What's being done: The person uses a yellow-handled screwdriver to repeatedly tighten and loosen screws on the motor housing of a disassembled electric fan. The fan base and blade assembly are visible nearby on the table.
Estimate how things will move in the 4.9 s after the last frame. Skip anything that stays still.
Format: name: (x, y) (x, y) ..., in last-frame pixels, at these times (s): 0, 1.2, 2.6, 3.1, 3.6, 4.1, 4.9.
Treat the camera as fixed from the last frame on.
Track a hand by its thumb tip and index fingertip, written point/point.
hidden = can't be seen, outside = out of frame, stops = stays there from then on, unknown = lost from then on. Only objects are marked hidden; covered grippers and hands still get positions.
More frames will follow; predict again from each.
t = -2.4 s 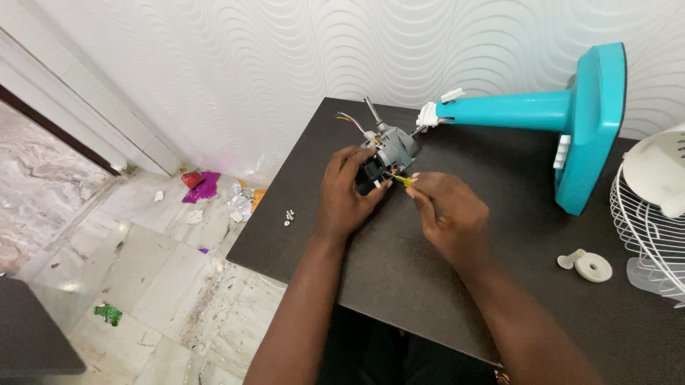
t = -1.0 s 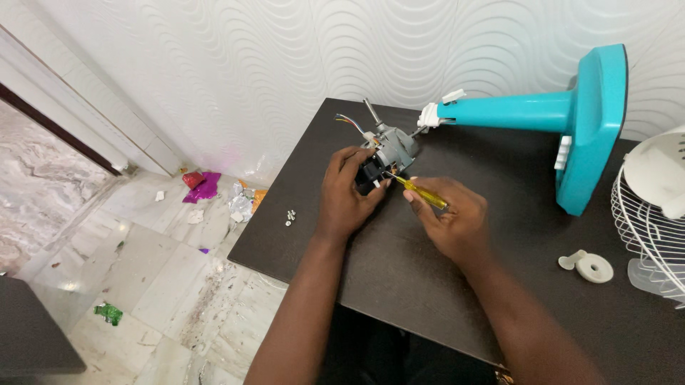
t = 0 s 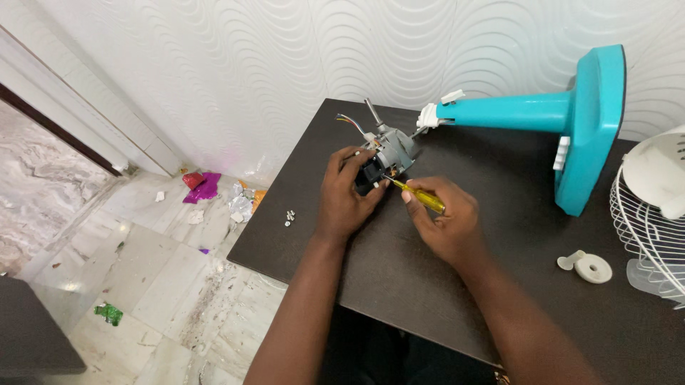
left hand: (387, 184)/(371, 151) (386, 184)/(376, 153) (386, 179)/(365, 153) (388, 179)/(356, 163) (390, 180)/(365, 163) stops
right hand: (406, 196)/(410, 187) (403, 198)/(410, 188) (409, 192)/(412, 185) (408, 193)/(415, 185) (405, 193)/(412, 182) (407, 189)/(415, 183) (403, 196)/(416, 170)

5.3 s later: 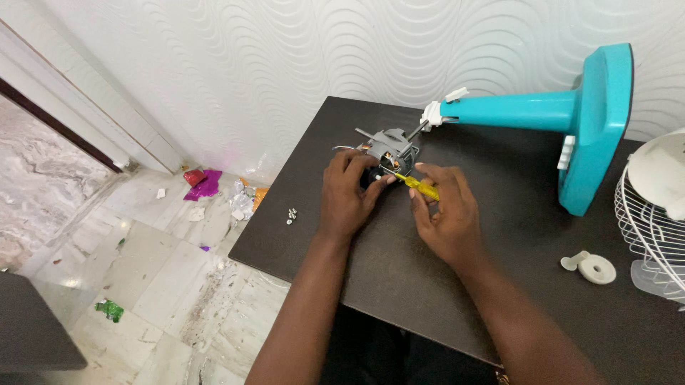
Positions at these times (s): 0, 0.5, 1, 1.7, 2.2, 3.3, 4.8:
right hand: (412, 192)/(420, 165) (414, 190)/(418, 166) (412, 192)/(418, 168) (406, 196)/(415, 171) (404, 196)/(411, 177) stops

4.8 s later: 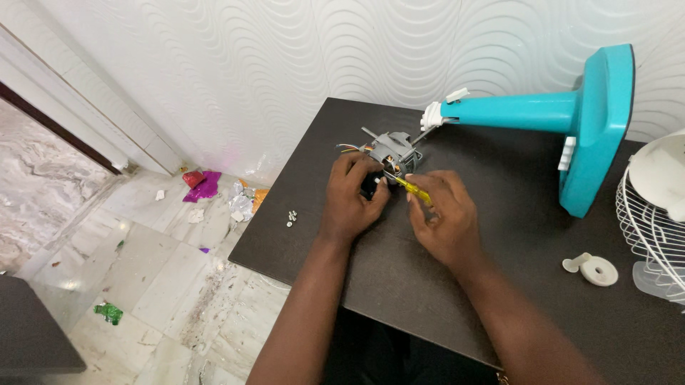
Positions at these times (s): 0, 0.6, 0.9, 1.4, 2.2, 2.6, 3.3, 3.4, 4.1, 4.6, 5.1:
yellow-handled screwdriver: (410, 187) (410, 189) (411, 188) (410, 189) (411, 185) (406, 192) (406, 204) (405, 204) (402, 204) stops
left hand: (382, 181)/(378, 166) (382, 182)/(377, 164) (382, 182)/(378, 165) (382, 181)/(375, 164) (381, 181)/(372, 160) (348, 157)/(349, 155) (356, 157)/(358, 160) stops
right hand: (410, 195)/(410, 176) (408, 196)/(414, 171) (407, 191)/(414, 169) (407, 195)/(412, 172) (410, 191)/(413, 176) (417, 193)/(414, 182) (408, 200)/(410, 185) (406, 202)/(410, 186) (401, 213)/(402, 187) stops

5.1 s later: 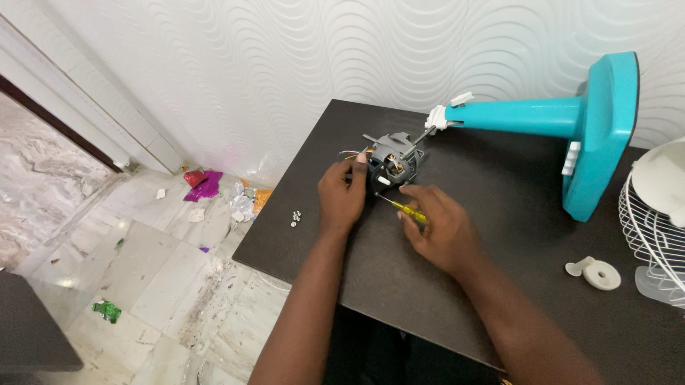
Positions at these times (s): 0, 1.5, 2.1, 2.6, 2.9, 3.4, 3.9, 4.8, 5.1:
yellow-handled screwdriver: (405, 209) (421, 196) (422, 198) (420, 196) (419, 195) (417, 195) (413, 198) (406, 199) (401, 200)
left hand: (362, 159)/(362, 165) (386, 183)/(375, 160) (387, 182)/(375, 161) (388, 181)/(375, 160) (387, 181)/(375, 160) (386, 181)/(374, 160) (379, 183)/(375, 158) (373, 183)/(374, 157) (371, 182)/(374, 158)
right hand: (402, 216)/(404, 190) (416, 197)/(426, 192) (416, 198)/(424, 195) (415, 200)/(423, 190) (413, 198)/(420, 179) (412, 201)/(420, 176) (413, 202)/(418, 177) (405, 208)/(408, 186) (401, 211)/(402, 190)

